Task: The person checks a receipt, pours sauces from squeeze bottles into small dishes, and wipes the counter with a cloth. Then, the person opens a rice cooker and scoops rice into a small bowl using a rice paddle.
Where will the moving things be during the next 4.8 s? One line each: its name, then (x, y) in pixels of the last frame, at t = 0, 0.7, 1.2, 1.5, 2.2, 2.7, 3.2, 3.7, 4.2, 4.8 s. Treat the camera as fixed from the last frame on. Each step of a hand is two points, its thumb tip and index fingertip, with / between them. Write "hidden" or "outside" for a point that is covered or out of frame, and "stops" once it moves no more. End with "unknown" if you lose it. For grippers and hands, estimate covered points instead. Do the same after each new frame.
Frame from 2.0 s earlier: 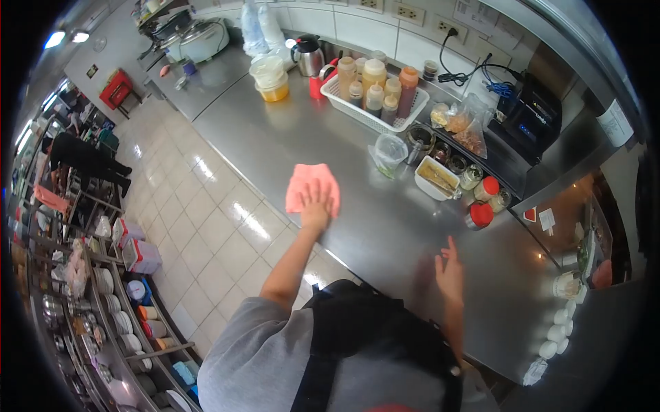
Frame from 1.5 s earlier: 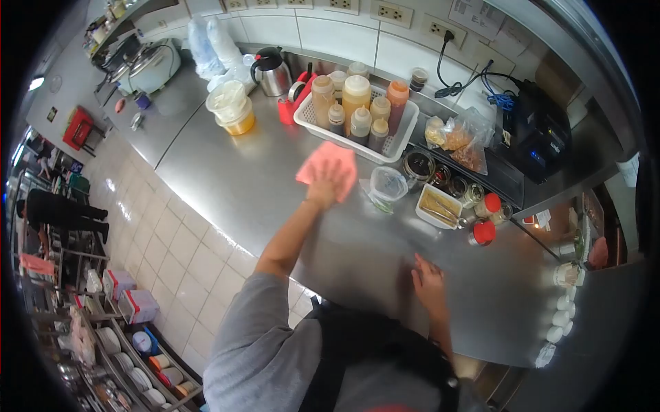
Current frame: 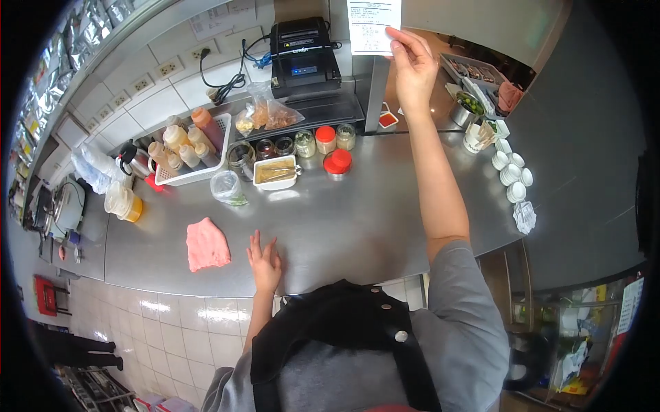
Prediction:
pink cleaning cloth: (207, 245) (207, 245) (207, 245) (207, 245) (206, 244) (219, 243) (225, 254) (289, 250) (456, 198) (375, 181)
white paper receipt: (373, 26) outside outside stops
left hand: (275, 253)/(274, 237) (259, 266)/(256, 251) (259, 269)/(255, 252) (256, 271)/(251, 256) (205, 263)/(198, 250) (216, 244)/(202, 234) (227, 252)/(214, 241) (262, 242)/(259, 232) (265, 274)/(260, 266) (285, 259)/(282, 249)
right hand: (395, 40)/(389, 28) (376, 1)/outside outside (325, 130)/(319, 117) (315, 218)/(308, 211) (426, 149)/(423, 140) (500, 128)/(489, 126) (283, 262)/(275, 246) (444, 185)/(454, 179) (367, 182)/(367, 168)

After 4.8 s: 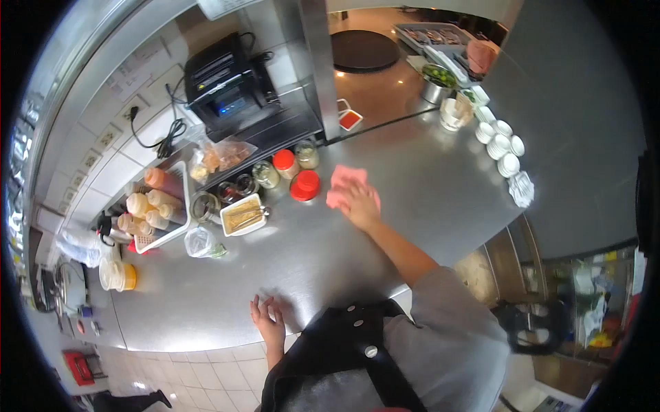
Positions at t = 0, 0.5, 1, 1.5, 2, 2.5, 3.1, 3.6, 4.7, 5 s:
pink cleaning cloth: (352, 191) (360, 249) (482, 217) (437, 166) (362, 202) (325, 262) (208, 310) (197, 328) (260, 297) (255, 306)
left hand: (277, 305)/(272, 296) (291, 289)/(290, 280) (280, 309)/(278, 299) (273, 326)/(268, 317) (274, 321)/(268, 312) (346, 294)/(348, 274) (216, 316)/(203, 308) (201, 327)/(188, 324) (246, 383)/(247, 380) outside/(281, 408)
right hand: (341, 203)/(337, 187) (361, 247)/(358, 228) (475, 201)/(489, 197) (419, 156)/(426, 150) (335, 213)/(335, 194) (347, 208)/(342, 203) (330, 257)/(324, 255) (267, 301)/(263, 299) (268, 320)/(247, 314) (267, 326)/(263, 320)

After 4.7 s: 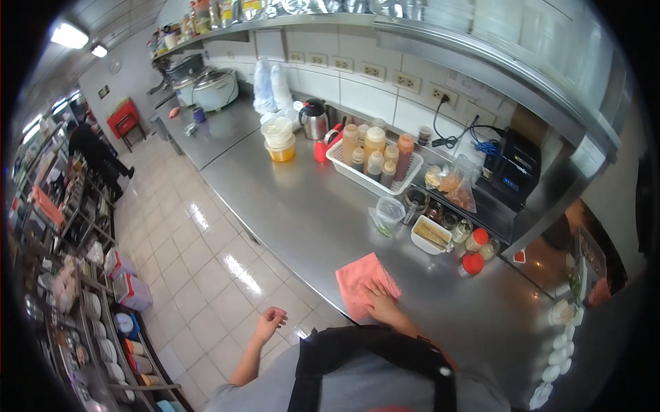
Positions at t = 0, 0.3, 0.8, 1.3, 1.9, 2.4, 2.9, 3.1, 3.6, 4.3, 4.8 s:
pink cleaning cloth: (366, 284) (366, 285) (366, 286) (366, 286) (366, 286) (366, 286) (366, 286) (366, 286) (366, 286) (366, 286) (376, 300)
left hand: (278, 313)/(281, 312) (290, 365)/(296, 360) (288, 379)/(289, 379) (283, 374)/(282, 377) (295, 358)/(291, 365) (304, 343)/(298, 352) (328, 320)/(318, 331) (335, 317)/(323, 328) (368, 296)/(357, 308) (450, 331)/(463, 320) (387, 304)/(397, 287)
right hand: (366, 304)/(362, 284) (379, 306)/(379, 300) (432, 371)/(421, 367) (423, 397)/(415, 386) (423, 395)/(416, 385) (427, 374)/(417, 365) (408, 354)/(404, 344) (406, 354)/(405, 346) (412, 339)/(408, 338) (439, 366)/(432, 361) (420, 323)/(415, 321)

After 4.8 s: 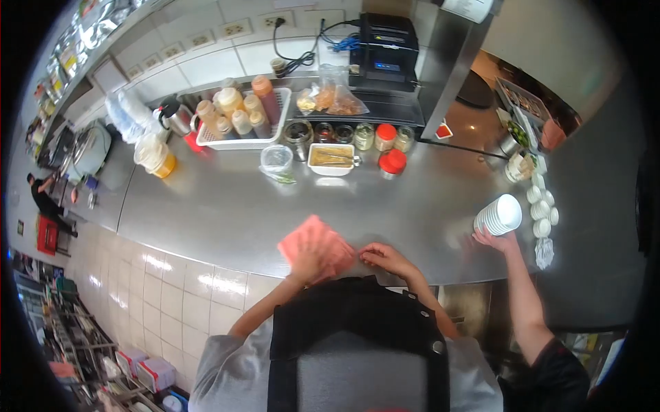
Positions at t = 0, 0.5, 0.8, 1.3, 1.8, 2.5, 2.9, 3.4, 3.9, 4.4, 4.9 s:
pink cleaning cloth: (316, 249) (356, 201) (369, 224) (319, 228) stops
stack of white bowls: (498, 216) (498, 216) (498, 216) (494, 206) (419, 219) (274, 253) (176, 262) (125, 247) (83, 237) (72, 227) (62, 217)
left hand: (326, 248)/(325, 228) (368, 205)/(368, 178) (379, 233)/(386, 206) (342, 235)/(334, 207) (400, 216)/(389, 205) (257, 254)/(278, 233) (178, 257)/(201, 244) (135, 246)/(153, 236) (90, 243)/(103, 234) (77, 231)/(90, 225) (64, 224)/(73, 218)
right hand: (365, 253)/(360, 253) (378, 266)/(375, 264) (474, 241)/(467, 244) (506, 197)/(497, 190) (433, 205)/(419, 202) (308, 216)/(296, 222) (211, 229)/(211, 236) (157, 223)/(164, 228) (101, 220)/(110, 226) (90, 213)/(97, 218) (72, 207)/(77, 212)

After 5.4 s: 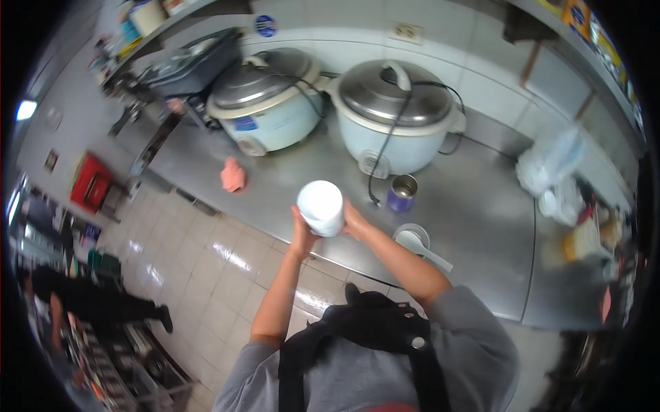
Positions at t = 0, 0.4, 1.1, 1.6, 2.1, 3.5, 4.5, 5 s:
stack of white bowls: (322, 208) (309, 181) (266, 174) (237, 162) (233, 161) (235, 161) (302, 155) (277, 140)
white rice paddle: (421, 248) (411, 243) (389, 141) (263, 70) (315, 134) (378, 46) (313, 67) (286, 52)
large steel rice cooker lid: (260, 78) (260, 78) (260, 78) (260, 78) (260, 78) (365, 79) (381, 85) (381, 85)
black power cord: (301, 87) (301, 87) (301, 87) (289, 76) (268, 139) stops
left hand: (290, 204)/(312, 198) (327, 205)/(291, 178) (267, 183)/(248, 165) (235, 167)/(220, 156) (230, 167)/(217, 152) (222, 166)/(220, 143) (279, 160)/(284, 124) (244, 140)/(254, 107)
right hand: (342, 190)/(331, 198) (404, 233)/(413, 225) (355, 150)/(364, 143) (259, 78)/(264, 71) (290, 134)/(297, 130) (363, 49)/(373, 45) (293, 69)/(306, 64) (266, 57)/(279, 53)

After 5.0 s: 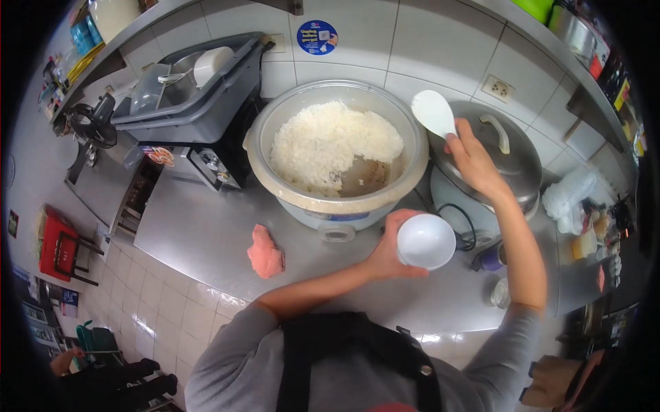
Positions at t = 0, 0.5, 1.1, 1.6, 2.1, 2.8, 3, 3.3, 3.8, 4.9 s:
stack of white bowls: (424, 244) (399, 238) stops
small white bowl: (426, 241) (242, 157) (244, 119) (246, 118) (249, 118) stops
white rice paddle: (436, 115) (360, 102) (325, 110) (300, 123) (288, 146) (330, 167) (329, 185) (299, 170) (312, 156) (298, 162)
left hand: (422, 272)/(411, 209) (199, 166)/(236, 138) (225, 120)/(228, 115) (226, 119)/(229, 113) (233, 114)/(232, 111) (241, 112)/(233, 112) stops
right hand: (446, 134)/(450, 125) (361, 102)/(356, 97) (331, 110)/(330, 108) (307, 123)/(301, 119) (296, 147)/(285, 142) (339, 157)/(329, 158) (337, 182)/(325, 184) (308, 162)/(299, 159) (320, 153)/(325, 154) (306, 163)/(306, 163)

